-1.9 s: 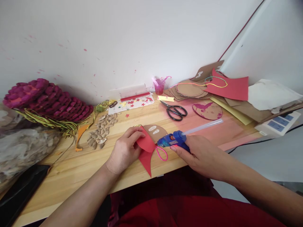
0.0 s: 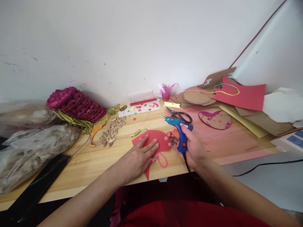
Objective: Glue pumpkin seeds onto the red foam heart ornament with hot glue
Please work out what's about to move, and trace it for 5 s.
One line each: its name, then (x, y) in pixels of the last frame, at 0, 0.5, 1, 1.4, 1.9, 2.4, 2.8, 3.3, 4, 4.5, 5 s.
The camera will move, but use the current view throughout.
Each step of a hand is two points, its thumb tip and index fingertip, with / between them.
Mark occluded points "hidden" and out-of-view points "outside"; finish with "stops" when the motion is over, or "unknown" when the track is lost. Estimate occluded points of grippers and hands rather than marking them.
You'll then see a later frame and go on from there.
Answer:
blue hot glue gun: (178, 125) (179, 126) (178, 125) (179, 125) (179, 125) (181, 125) (183, 124) (177, 125) (168, 128) (168, 128) (173, 133)
red foam ornament with cardboard backing and pink loop: (152, 143) (152, 143) (153, 143) (152, 143) (152, 145) (154, 145) (155, 143) (152, 149) stops
left hand: (154, 159)/(162, 146) (148, 152)/(156, 142) (153, 154)/(156, 142) (150, 157)/(158, 146) (146, 154)/(157, 144) (151, 149)/(153, 133) (153, 150)/(154, 133) (151, 140)/(157, 137) (148, 142)/(155, 143) stops
right hand: (180, 125)/(173, 132) (182, 125)/(176, 131) (182, 125)/(174, 131) (181, 125)/(174, 129) (182, 125)/(175, 129) (183, 124)/(177, 128) (187, 126)/(178, 130) (178, 126)/(170, 127) (164, 132)/(172, 140) (164, 133)/(171, 141) (169, 137)/(174, 145)

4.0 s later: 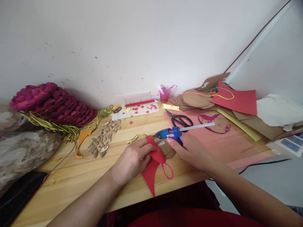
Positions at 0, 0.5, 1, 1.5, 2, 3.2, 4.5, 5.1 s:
blue hot glue gun: (172, 134) (172, 134) (177, 139) (183, 146) (189, 154) (201, 145) (200, 143) (199, 143)
red foam ornament with cardboard backing and pink loop: (154, 158) (154, 158) (153, 157) (154, 158) (154, 158) (156, 151) stops
left hand: (149, 150)/(157, 151) (148, 150)/(156, 151) (149, 149)/(156, 150) (148, 149)/(156, 149) (149, 149)/(156, 148) (154, 153)/(159, 140) (159, 157)/(162, 144) (161, 168)/(169, 158)
right hand: (168, 138)/(176, 148) (168, 139)/(176, 148) (174, 144)/(178, 152) (181, 152)/(188, 162) (187, 159)/(198, 172) (205, 146)/(203, 160) (203, 143)/(200, 155) (200, 142)/(197, 154)

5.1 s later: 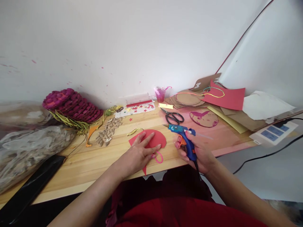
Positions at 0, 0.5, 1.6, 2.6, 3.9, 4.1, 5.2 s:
blue hot glue gun: (182, 132) (180, 129) (178, 125) (172, 127) (171, 130) (172, 131) (176, 139)
left hand: (153, 154)/(161, 147) (151, 148)/(153, 135) (142, 131)/(145, 128) (148, 139)/(153, 139) stops
right hand: (184, 132)/(180, 140) (181, 130)/(174, 130) (180, 126)/(173, 129) (169, 131)/(171, 140) (168, 134)/(172, 141) (170, 135)/(174, 142) (172, 143)/(179, 153)

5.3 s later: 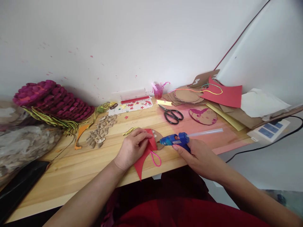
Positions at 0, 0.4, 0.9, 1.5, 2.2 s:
blue hot glue gun: (178, 139) (181, 144) (182, 145) (188, 135) (188, 130)
left hand: (147, 138)/(153, 137) (148, 140)/(155, 136) (153, 144)/(159, 138) (156, 150)/(161, 145) (151, 143)/(157, 135)
right hand: (175, 145)/(182, 154) (177, 149)/(184, 158) (179, 150)/(186, 160) (190, 136)/(186, 145) (191, 130)/(186, 139)

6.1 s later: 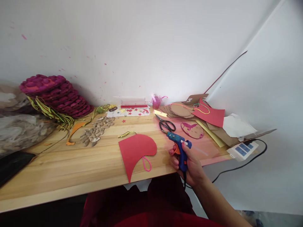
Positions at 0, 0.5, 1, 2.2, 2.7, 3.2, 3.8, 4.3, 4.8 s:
blue hot glue gun: (179, 141) (178, 140) (176, 140) (171, 133) stops
right hand: (182, 142)/(175, 148) (181, 143)/(174, 148) (177, 141)/(171, 147) (172, 135)/(167, 140) (172, 135)/(167, 140) (172, 135)/(167, 140) (172, 135)/(167, 140) (172, 135)/(167, 140) (169, 136)/(165, 135)

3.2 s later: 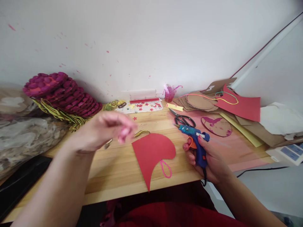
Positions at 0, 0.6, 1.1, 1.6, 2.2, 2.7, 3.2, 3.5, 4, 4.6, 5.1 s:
blue hot glue gun: (195, 134) (194, 134) (194, 134) (193, 135) (191, 136) (195, 137) (197, 138) (193, 138) (190, 139) (190, 140) (194, 143)
left hand: (131, 136)/(133, 133) (148, 166)/(148, 142) (159, 160)/(152, 136) (166, 161)/(167, 139) (164, 166)/(171, 148) (162, 156)/(171, 152) (168, 148)/(172, 150) (165, 151)/(168, 152) stops
right hand: (196, 137)/(189, 142) (197, 137)/(190, 143) (197, 137)/(189, 143) (192, 137)/(185, 136) (190, 137)/(182, 135) (195, 142)/(187, 138) (196, 140)/(189, 144) (190, 141)/(188, 151) (187, 143)/(190, 153) (187, 144)/(193, 156) (190, 147)/(197, 159)

